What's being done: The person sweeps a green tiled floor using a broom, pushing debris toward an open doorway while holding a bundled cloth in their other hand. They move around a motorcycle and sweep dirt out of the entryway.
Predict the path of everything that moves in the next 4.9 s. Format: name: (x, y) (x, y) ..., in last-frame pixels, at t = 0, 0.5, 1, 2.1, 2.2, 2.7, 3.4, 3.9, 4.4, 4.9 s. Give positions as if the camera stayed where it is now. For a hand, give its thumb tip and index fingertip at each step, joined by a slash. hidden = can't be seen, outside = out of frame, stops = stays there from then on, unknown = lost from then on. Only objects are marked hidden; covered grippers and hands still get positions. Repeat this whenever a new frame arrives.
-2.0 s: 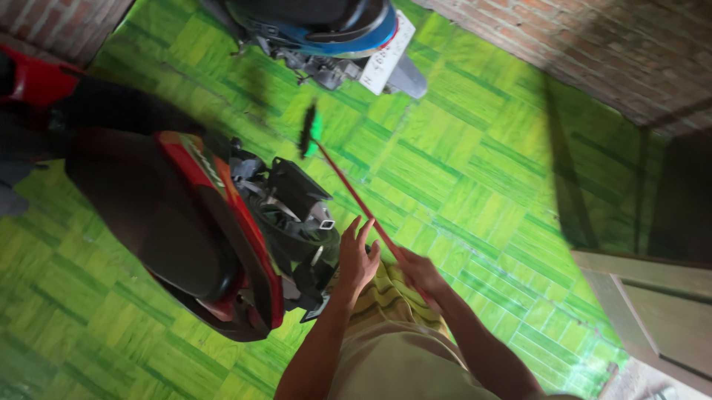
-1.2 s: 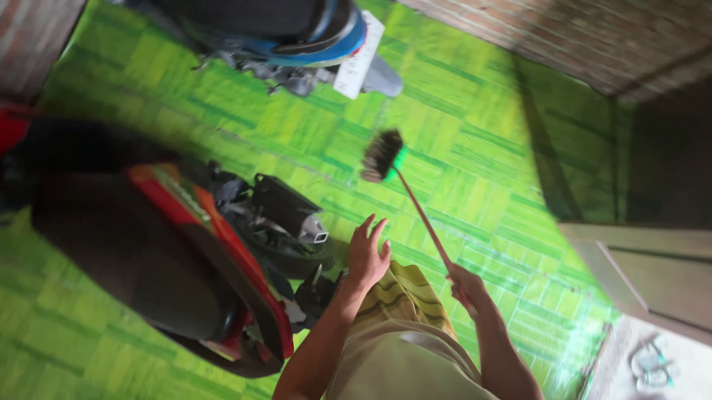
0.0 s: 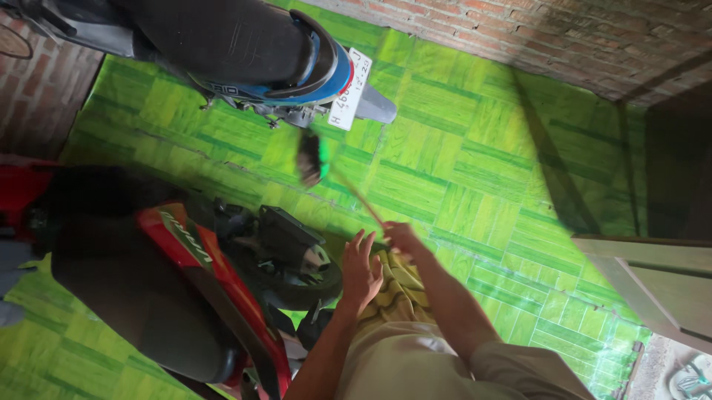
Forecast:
red-handled broom with green head: (352, 191) (504, 228) (428, 177) (429, 76) (409, 63) (499, 151) outside (448, 33) (518, 59) outside
left hand: (377, 258)/(372, 233) (431, 216)/(436, 189) (468, 207)/(481, 181) (450, 122)/(462, 94) (437, 110)/(446, 81) (431, 81)/(442, 53) (406, 25)/outside outside outside outside
right hand: (384, 227)/(383, 225) (507, 287)/(502, 293) (474, 268)/(470, 254) (448, 141)/(443, 136) (424, 113)/(424, 123) (491, 195)/(490, 196) (416, 42)/(410, 44) (481, 69)/(475, 75) (510, 103)/(511, 103) outside

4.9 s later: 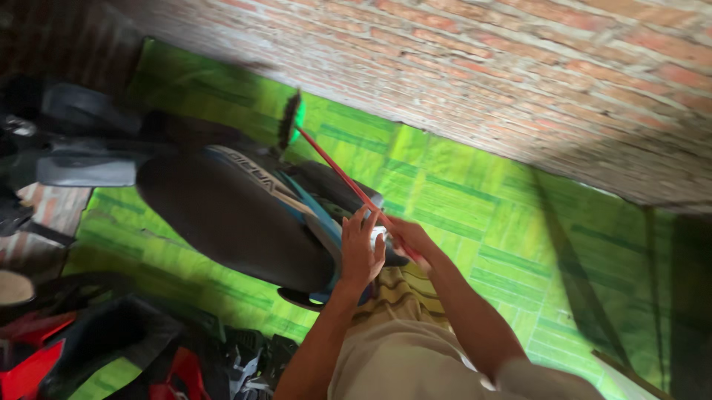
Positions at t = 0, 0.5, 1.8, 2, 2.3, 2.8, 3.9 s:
red-handled broom with green head: (343, 176) (390, 198) (457, 221) (498, 263) (513, 302) (483, 280) (536, 270)
left hand: (381, 237)/(377, 210) (356, 223)/(351, 198) (396, 237)/(406, 211) (422, 244)/(439, 220) (454, 271)/(475, 250) (519, 343)/(546, 327) (624, 358)/(660, 345)
right hand: (388, 224)/(380, 215) (428, 243)/(424, 245) (467, 270)/(462, 272) (485, 310)/(481, 310) (479, 355)/(487, 344) (483, 378)/(484, 363) (529, 336)/(525, 324)

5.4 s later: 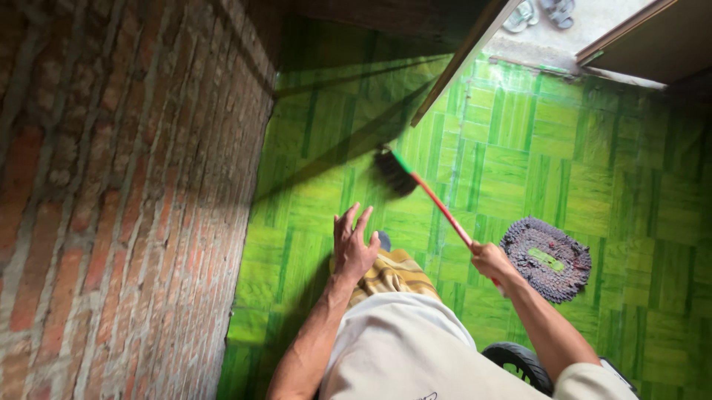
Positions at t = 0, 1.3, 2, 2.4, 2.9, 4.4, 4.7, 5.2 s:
red-handled broom with green head: (442, 208) (368, 145) (385, 177) (336, 150) (354, 108) (413, 53) (409, 57) (397, 82)
paneled wooden door: (467, 50) (467, 50) (467, 50) (467, 50) (467, 50) outside outside outside
left hand: (375, 234)/(369, 207) (373, 199)/(360, 175) (387, 154)/(385, 126) (356, 172)/(373, 153) (388, 128)/(404, 116) (457, 53)/(460, 43) (447, 61)/(453, 48) (440, 86)/(447, 70)
right hand: (472, 256)/(472, 250) (395, 176)/(392, 175) (418, 217)/(415, 206) (382, 193)/(378, 195) (411, 128)/(410, 130) outside (435, 35)/(434, 23) (416, 107)/(408, 101)

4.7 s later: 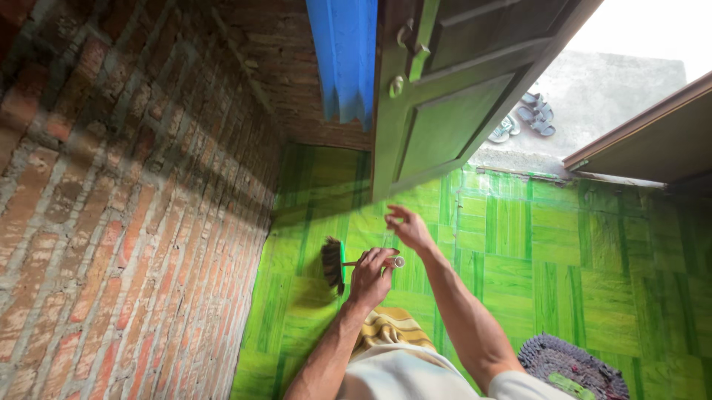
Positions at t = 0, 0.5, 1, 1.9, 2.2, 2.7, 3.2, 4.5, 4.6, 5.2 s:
red-handled broom with green head: (353, 263) (349, 275) (326, 314) (374, 291) (388, 299) (312, 311) (317, 224) (340, 186) (352, 201) (306, 193)
left hand: (390, 265)/(395, 254) (384, 293)/(389, 278) (315, 313)/(314, 288) (293, 323)/(289, 299) (292, 323)/(286, 297) (282, 298)/(272, 274) (305, 241)/(295, 219) (287, 197)/(279, 177) stops
right hand: (388, 218)/(389, 203) (373, 291)/(367, 281) (352, 343)/(343, 321) (394, 334)/(394, 318) (404, 349)/(404, 341) (335, 329)/(328, 319) (340, 241)/(340, 242) (353, 215)/(351, 212) (361, 238)/(363, 230) (323, 220)/(322, 221)

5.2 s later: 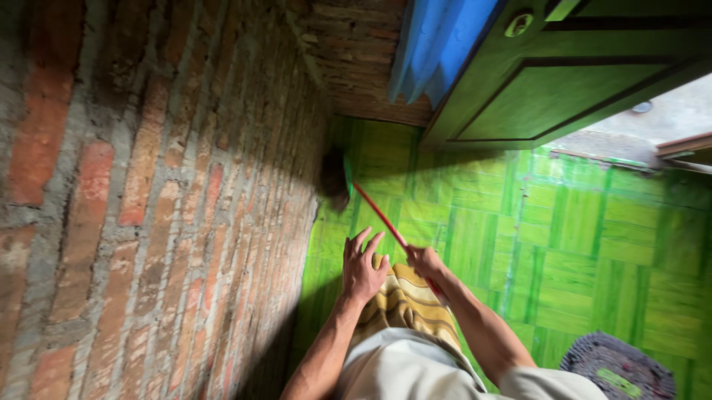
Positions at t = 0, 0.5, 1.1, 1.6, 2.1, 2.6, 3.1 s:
red-handled broom with green head: (384, 219) (404, 194) (470, 257) (414, 223) (502, 222) (559, 250) (497, 292)
left hand: (386, 257)/(381, 232) (384, 254)/(382, 230) (421, 259)/(426, 234) (453, 269)/(460, 245) (477, 280)/(479, 256) (492, 285)/(497, 262) (531, 289)/(540, 267)
right hand: (406, 253)/(403, 253) (415, 224)/(413, 218) (465, 298)/(468, 285) (428, 276)/(425, 264) (505, 256)/(503, 246) (549, 277)/(547, 267) (512, 341)/(509, 318)

